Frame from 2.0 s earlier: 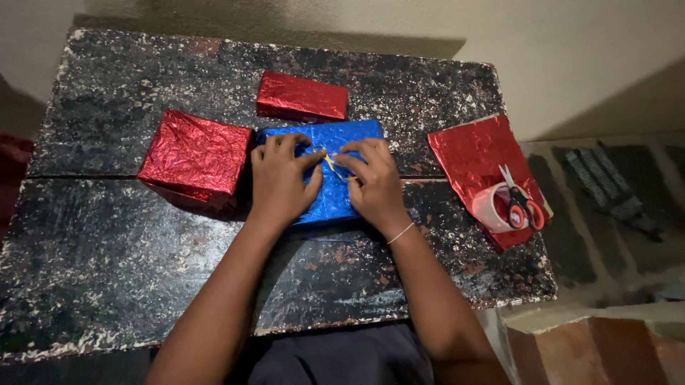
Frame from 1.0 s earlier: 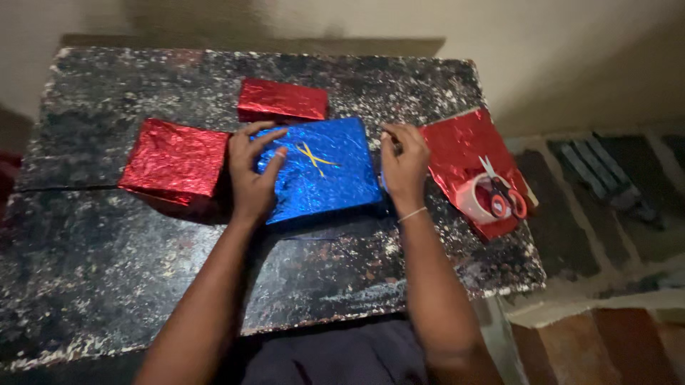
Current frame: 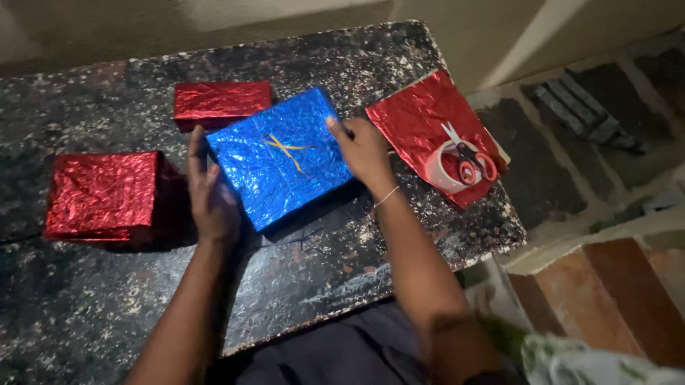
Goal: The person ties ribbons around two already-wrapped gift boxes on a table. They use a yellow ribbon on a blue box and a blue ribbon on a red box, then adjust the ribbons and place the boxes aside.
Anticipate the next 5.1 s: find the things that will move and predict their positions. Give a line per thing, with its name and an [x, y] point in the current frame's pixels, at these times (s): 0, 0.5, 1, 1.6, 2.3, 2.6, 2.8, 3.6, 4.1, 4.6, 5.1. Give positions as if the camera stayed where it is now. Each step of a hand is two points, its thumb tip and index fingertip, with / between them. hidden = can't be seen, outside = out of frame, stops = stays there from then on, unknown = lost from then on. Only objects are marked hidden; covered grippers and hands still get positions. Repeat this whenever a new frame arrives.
blue foil gift box with yellow ribbon: [284, 158] [313, 149] [314, 152] [326, 154] stops
scissors with red and black handles: [468, 154] [468, 154] [468, 154] [464, 153] [461, 162] [465, 160] [465, 159] [463, 163] [496, 169] [480, 233] [487, 193]
left hand: [215, 167]/[197, 124] [185, 165]/[211, 115] [230, 161]/[231, 142] [242, 182]/[244, 176] [412, 214]/[412, 193] [433, 188]/[430, 165] [435, 185]/[433, 163] [423, 186]/[426, 178] [419, 180]/[419, 174] [425, 177]/[426, 174] [425, 180]/[425, 173]
right hand: [331, 121]/[345, 142] [362, 113]/[375, 139] [367, 115]/[374, 107] [439, 175]/[459, 159] [457, 195]/[462, 178] [478, 182]/[481, 166] [477, 181]/[479, 167] [471, 184]/[479, 166] [492, 184]/[505, 167] [473, 244]/[478, 227] [501, 213]/[509, 188]

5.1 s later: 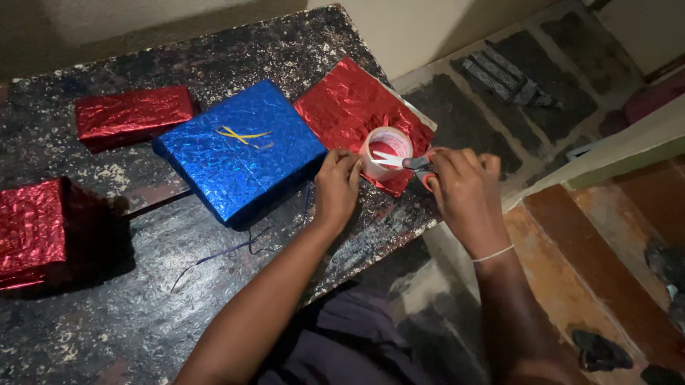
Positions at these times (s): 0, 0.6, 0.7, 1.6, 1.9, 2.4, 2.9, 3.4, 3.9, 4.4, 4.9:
scissors with red and black handles: [412, 164] [392, 150] [390, 150] [375, 154] [376, 153] [377, 155] [373, 161] [415, 154] [397, 151] [388, 138] [393, 161]
thin blue ribbon: [217, 255] [217, 255] [217, 255] [217, 255] [217, 255] [217, 255] [217, 255] [217, 255] [217, 255] [217, 255] [242, 251]
left hand: [358, 162]/[357, 155] [357, 164]/[356, 157] [357, 164]/[356, 156] [360, 165]/[358, 159] [359, 165]/[358, 159] [357, 164]/[357, 160] [353, 161]/[352, 158] [352, 159]/[350, 155] [358, 155]/[366, 147] [325, 285]/[331, 260] [209, 277]/[202, 256]
right hand: [428, 180]/[429, 156] [414, 157]/[409, 147] [409, 154]/[406, 145] [391, 152]/[391, 144] [392, 155]/[391, 148] [394, 156]/[394, 151] [392, 158]/[393, 153] [427, 172]/[429, 147] [406, 165]/[415, 163] [390, 165]/[385, 154] [313, 226]/[306, 218]

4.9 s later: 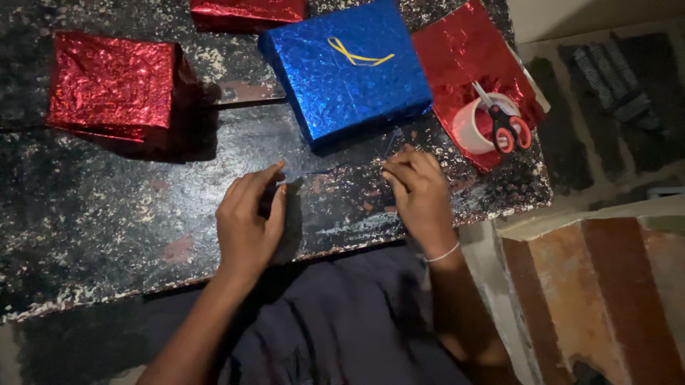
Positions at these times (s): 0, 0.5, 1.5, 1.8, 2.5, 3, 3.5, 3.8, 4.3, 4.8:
red foil cube gift box: [120, 93] [128, 90] [197, 142] [240, 163] stops
thin blue ribbon: [332, 171] [303, 174] [295, 149] [283, 173] [225, 166] [188, 141] [181, 148] [177, 145] [177, 147] [179, 151]
left hand: [281, 187]/[281, 164] [166, 151]/[86, 120] [189, 194]/[100, 153] [218, 226]/[131, 197] [217, 170]/[171, 102] [187, 138]/[147, 81] [186, 133]/[149, 79] [192, 135]/[156, 86] stops
right hand: [389, 173]/[386, 163] [354, 173]/[356, 163] [344, 176]/[345, 174] [328, 192]/[329, 190] [272, 171]/[270, 164] [254, 165]/[252, 154] [235, 171]/[236, 154] [237, 169]/[234, 150] [220, 166]/[219, 153] [229, 163]/[221, 142]

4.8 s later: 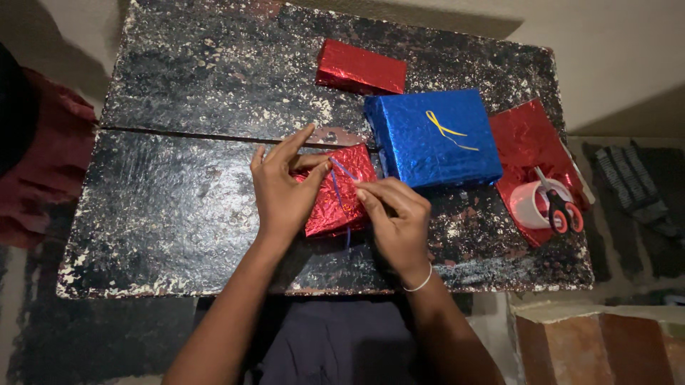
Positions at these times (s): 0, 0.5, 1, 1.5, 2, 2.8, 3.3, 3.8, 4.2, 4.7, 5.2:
thin blue ribbon: [336, 174] [324, 179] [321, 184] [318, 183] [320, 189] [331, 185] [332, 185] stops
left hand: [328, 161]/[313, 125] [322, 165]/[313, 128] [321, 162]/[309, 130] [321, 164]/[310, 129] [315, 168]/[307, 126] [324, 176]/[317, 126] [326, 171]/[318, 125] [327, 177]/[320, 124] stops
right hand: [363, 190]/[361, 173] [341, 187]/[341, 178] [331, 191]/[327, 181] [335, 194]/[325, 182] [340, 201]/[325, 180] [342, 188]/[341, 177] [343, 185]/[339, 176] [340, 186]/[336, 177] [346, 187]/[342, 176] [333, 136]/[327, 114] [324, 128]/[323, 119]

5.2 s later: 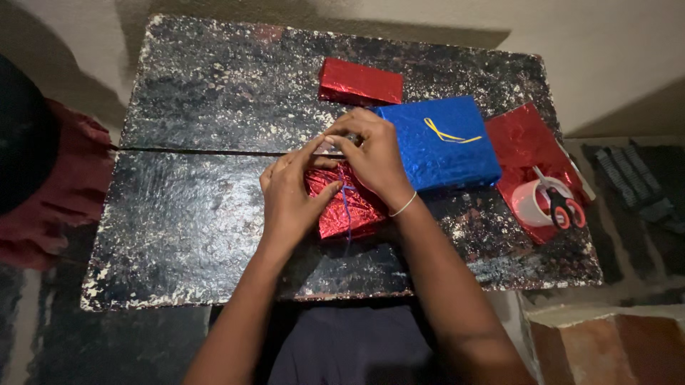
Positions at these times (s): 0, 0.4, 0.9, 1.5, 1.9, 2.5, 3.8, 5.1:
thin blue ribbon: [345, 189] [343, 190] [344, 191] [346, 195] [350, 197] [350, 199] [251, 117] [251, 117]
left hand: [339, 187]/[320, 136] [341, 186]/[304, 125] [339, 184]/[307, 130] [338, 183]/[310, 133] [339, 187]/[313, 136] [342, 187]/[311, 140] [343, 259]/[293, 176] [346, 132]/[350, 87]
right hand: [330, 139]/[328, 131] [351, 158]/[351, 154] [351, 180]/[351, 179] [344, 181]/[351, 179] [342, 181]/[353, 168] [340, 183]/[361, 149] [521, 203]/[539, 203] [478, 213]/[483, 205]

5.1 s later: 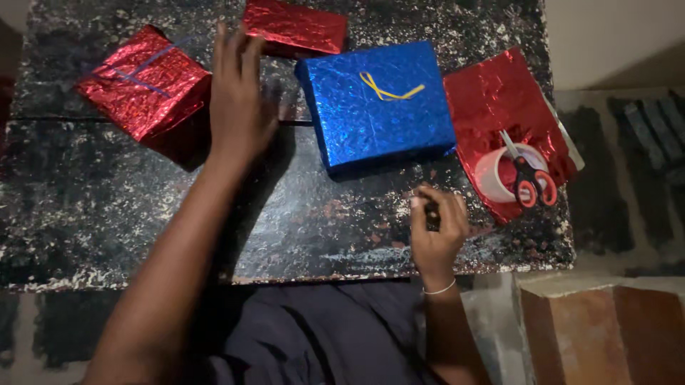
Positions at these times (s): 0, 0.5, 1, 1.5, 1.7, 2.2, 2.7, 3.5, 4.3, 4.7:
small flat red foil gift box: [295, 29] [301, 35] outside [267, 187] [267, 180] [232, 184] stops
thin blue ribbon: [426, 180] [410, 185] [392, 191] [375, 196] [329, 184] [286, 169] [258, 179] [260, 183] [267, 175] [267, 172]
left hand: [271, 97]/[259, 41] [281, 59]/outside [254, 21]/outside [250, 222]/[232, 163] [269, 213]/[243, 159] [167, 345]/[169, 313] [234, 274]/[233, 250] [272, 286]/[273, 261] [244, 191]/[246, 174] [250, 172]/[251, 164]
right hand: [415, 196]/[420, 187] [374, 214]/[378, 202] [383, 210]/[386, 204] [377, 204]/[380, 201] [342, 197]/[344, 194] [292, 175]/[297, 175] [265, 188]/[271, 190] [273, 193]/[278, 193] [283, 194]/[286, 194] [282, 182]/[285, 176]

